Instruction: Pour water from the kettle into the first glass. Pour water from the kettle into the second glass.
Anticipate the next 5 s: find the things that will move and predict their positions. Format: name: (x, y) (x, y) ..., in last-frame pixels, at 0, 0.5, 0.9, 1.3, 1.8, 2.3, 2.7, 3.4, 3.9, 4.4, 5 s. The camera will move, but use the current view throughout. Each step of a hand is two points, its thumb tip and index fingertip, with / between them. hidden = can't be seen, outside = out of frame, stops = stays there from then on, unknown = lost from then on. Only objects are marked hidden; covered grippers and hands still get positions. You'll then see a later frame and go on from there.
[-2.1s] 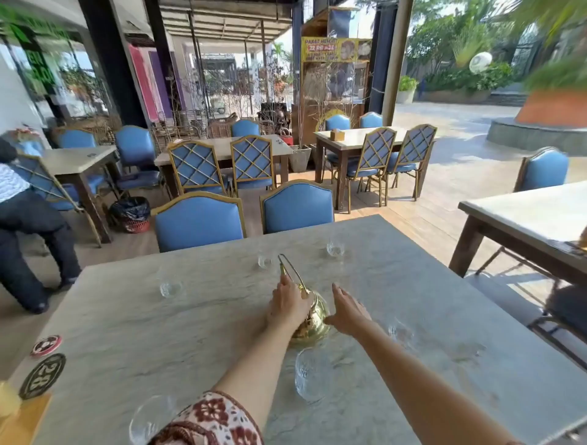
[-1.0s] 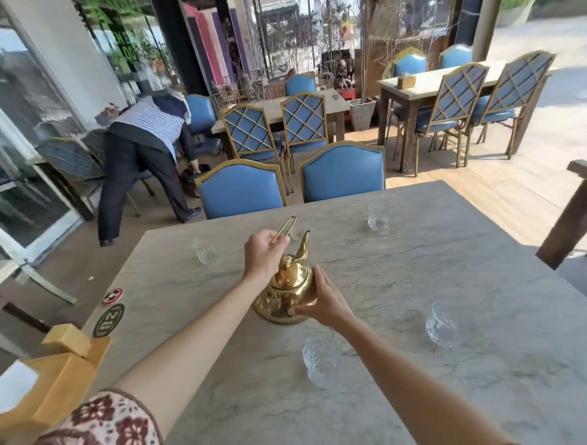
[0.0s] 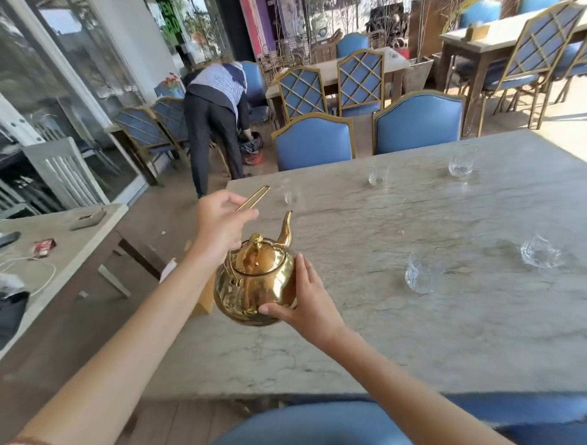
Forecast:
golden kettle: (256, 285) (249, 330) (252, 330) (250, 327) (243, 323) (240, 326) (233, 326) (227, 321) (221, 321) (221, 325) (266, 302)
left hand: (256, 213)/(246, 208) (255, 254)/(247, 249) (264, 253)/(255, 250) (271, 248)/(260, 249) (276, 246)/(264, 247) (279, 248)/(267, 250) (275, 249)/(263, 251) (274, 247)/(264, 248) (271, 245)/(258, 246) (268, 248)/(256, 249) (287, 219)/(278, 222)
right hand: (258, 307)/(300, 251) (251, 356)/(290, 292) (264, 349)/(289, 302) (251, 345)/(284, 307) (243, 336)/(279, 311) (238, 338)/(275, 316) (233, 336)/(272, 319) (225, 331)/(262, 320) (218, 330)/(254, 325) (217, 334)/(258, 324) (263, 322)/(305, 277)

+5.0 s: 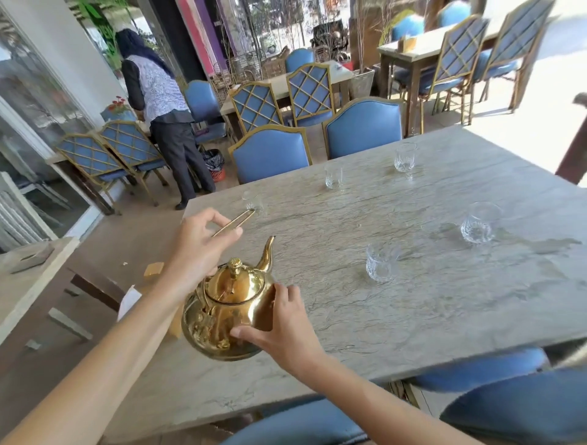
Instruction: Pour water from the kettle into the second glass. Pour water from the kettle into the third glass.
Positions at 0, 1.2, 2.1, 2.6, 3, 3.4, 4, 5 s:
golden kettle: (230, 310) (361, 292) (347, 282) (344, 280) (342, 279) (342, 280) (343, 278) (529, 230)
left hand: (242, 226)/(233, 229) (390, 209)/(375, 215) (383, 208)/(369, 212) (382, 208)/(368, 210) (382, 208)/(366, 211) (381, 209)/(371, 210) (381, 208)/(372, 209) (526, 147)/(505, 152)
right hand: (229, 330)/(269, 281) (369, 285)/(380, 293) (357, 271)/(365, 284) (355, 269)/(363, 284) (353, 269)/(363, 283) (353, 268)/(362, 285) (355, 271)/(367, 283) outside/(515, 216)

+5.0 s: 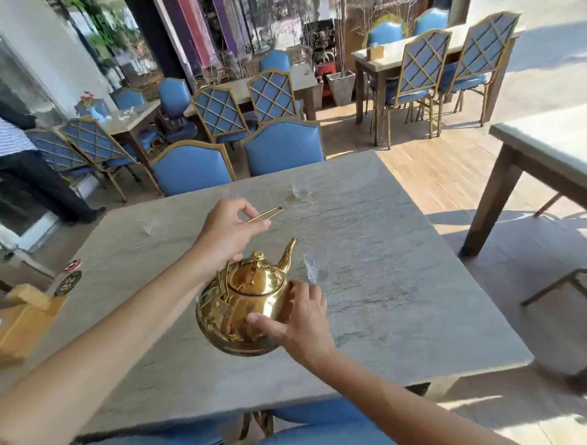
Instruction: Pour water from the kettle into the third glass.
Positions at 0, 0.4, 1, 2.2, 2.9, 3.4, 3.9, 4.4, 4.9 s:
golden kettle: (246, 306) (288, 298) (280, 295) (275, 291) (276, 288) (275, 287) (275, 288) (275, 293) (338, 274)
left hand: (270, 219)/(260, 221) (307, 217)/(294, 220) (309, 219)/(297, 222) (312, 223)/(303, 223) (315, 221)/(308, 220) (317, 219)/(309, 218) (316, 221)/(307, 219) (312, 221)/(303, 222) (346, 188)/(334, 193)
right hand: (245, 322)/(286, 278) (289, 305)/(315, 279) (287, 290)/(304, 289) (286, 276)/(301, 291) (286, 273)/(300, 292) (287, 268)/(298, 281) (287, 270)/(299, 284) (282, 282)/(297, 295) (354, 269)/(360, 239)

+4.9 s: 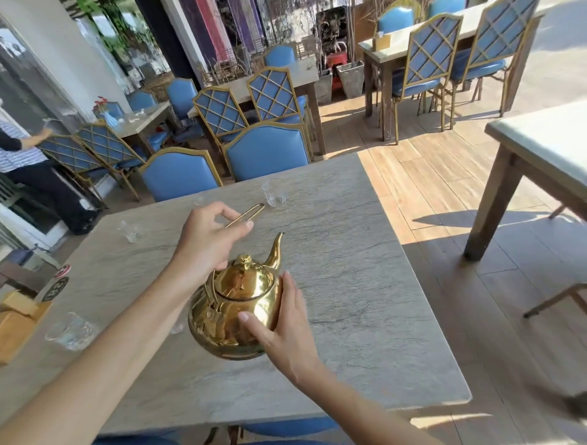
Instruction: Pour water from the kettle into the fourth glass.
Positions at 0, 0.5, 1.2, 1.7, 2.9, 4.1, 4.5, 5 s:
golden kettle: (236, 309) (379, 256) (363, 187) (344, 143) (315, 140) (291, 140) stops
left hand: (252, 219)/(242, 222) (367, 173)/(354, 178) (338, 137)/(332, 139) (315, 111)/(306, 113) (284, 121)/(284, 124) (255, 143)/(259, 149) (254, 147)/(258, 152) (257, 151)/(264, 155)
right hand: (238, 310)/(283, 266) (385, 253)/(388, 216) (366, 187)/(344, 177) (347, 140)/(321, 147) (319, 141)/(302, 169) (285, 143)/(289, 151) (278, 137)/(289, 152) (278, 132)/(287, 140)

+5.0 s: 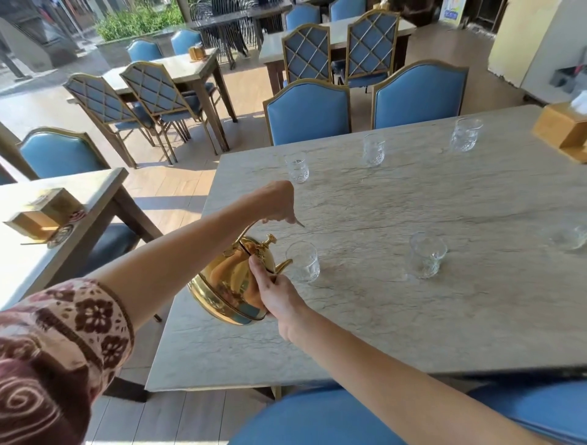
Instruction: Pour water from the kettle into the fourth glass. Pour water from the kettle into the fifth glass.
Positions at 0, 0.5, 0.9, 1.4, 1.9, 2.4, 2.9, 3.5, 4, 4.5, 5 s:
golden kettle: (233, 280) (231, 274) (230, 270) (229, 267) (231, 271) (234, 273) (249, 278) (378, 286) (400, 280) (389, 268) (387, 260)
left hand: (295, 221)/(285, 219) (297, 218)/(285, 217) (298, 217)/(286, 215) (299, 216)/(286, 213) (299, 220)/(287, 215) (300, 219)/(287, 215) (291, 199)/(285, 199) (420, 203)/(407, 204) (444, 206)/(430, 207) (447, 203)/(428, 201) (447, 201)/(425, 198)
right hand: (248, 255)/(245, 284) (247, 248)/(243, 275) (250, 245)/(243, 274) (249, 243)/(244, 270) (252, 248)/(247, 281) (248, 249)/(253, 280) (253, 261)/(282, 260) (413, 261)/(393, 268) (456, 246)/(402, 275) (421, 232)/(399, 268) (429, 223)/(396, 264)

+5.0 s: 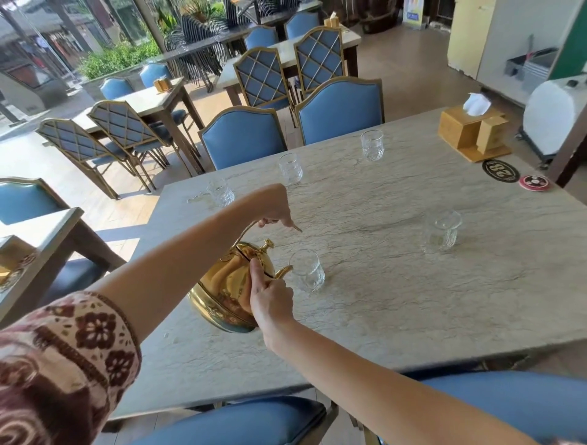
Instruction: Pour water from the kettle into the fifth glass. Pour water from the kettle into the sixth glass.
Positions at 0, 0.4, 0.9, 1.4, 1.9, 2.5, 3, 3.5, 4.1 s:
golden kettle: (232, 286) (231, 283) (230, 275) (230, 274) (232, 276) (245, 300) (376, 258) (428, 249) (422, 232)
left hand: (290, 225)/(279, 223) (293, 223)/(282, 220) (295, 220)/(282, 215) (294, 218)/(282, 215) (293, 221)/(282, 217) (276, 220)/(272, 220) (393, 172)/(385, 173) (461, 174)/(447, 180) (461, 171)/(442, 175)
right hand: (250, 251)/(257, 286) (251, 253)/(260, 283) (251, 242)/(253, 278) (252, 239)/(249, 279) (258, 245)/(250, 280) (250, 287)/(283, 272) (405, 243)/(399, 227) (451, 232)/(446, 239) (455, 206)/(443, 232)

